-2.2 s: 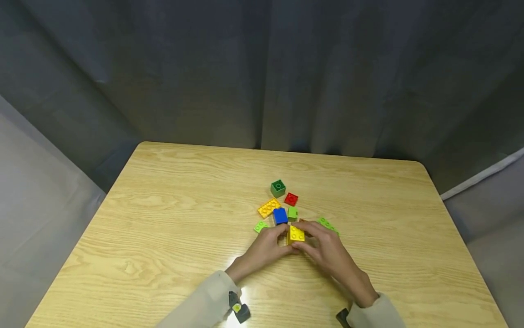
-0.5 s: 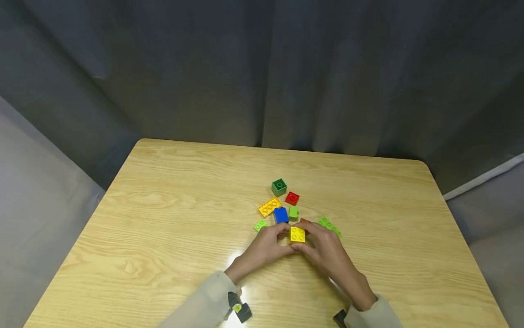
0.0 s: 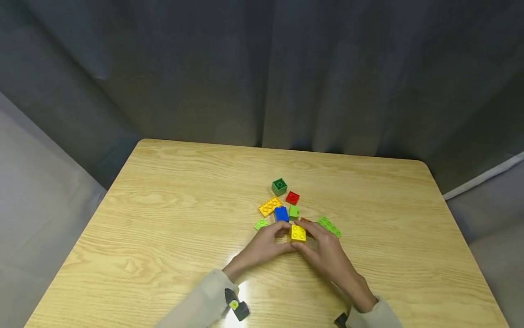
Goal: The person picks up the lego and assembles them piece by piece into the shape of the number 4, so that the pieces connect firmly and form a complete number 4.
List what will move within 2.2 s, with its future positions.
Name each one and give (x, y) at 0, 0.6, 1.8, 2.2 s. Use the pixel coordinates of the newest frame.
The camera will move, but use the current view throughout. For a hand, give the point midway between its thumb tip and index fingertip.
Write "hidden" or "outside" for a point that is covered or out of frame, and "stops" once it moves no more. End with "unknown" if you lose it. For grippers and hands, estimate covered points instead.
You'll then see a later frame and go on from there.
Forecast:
right hand: (300, 230) (314, 230) (336, 229) (338, 229)

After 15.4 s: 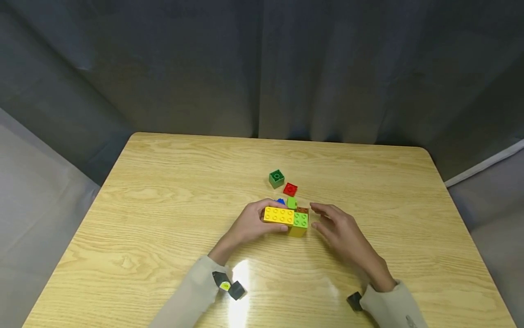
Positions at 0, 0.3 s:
right hand: (318, 212) (313, 198)

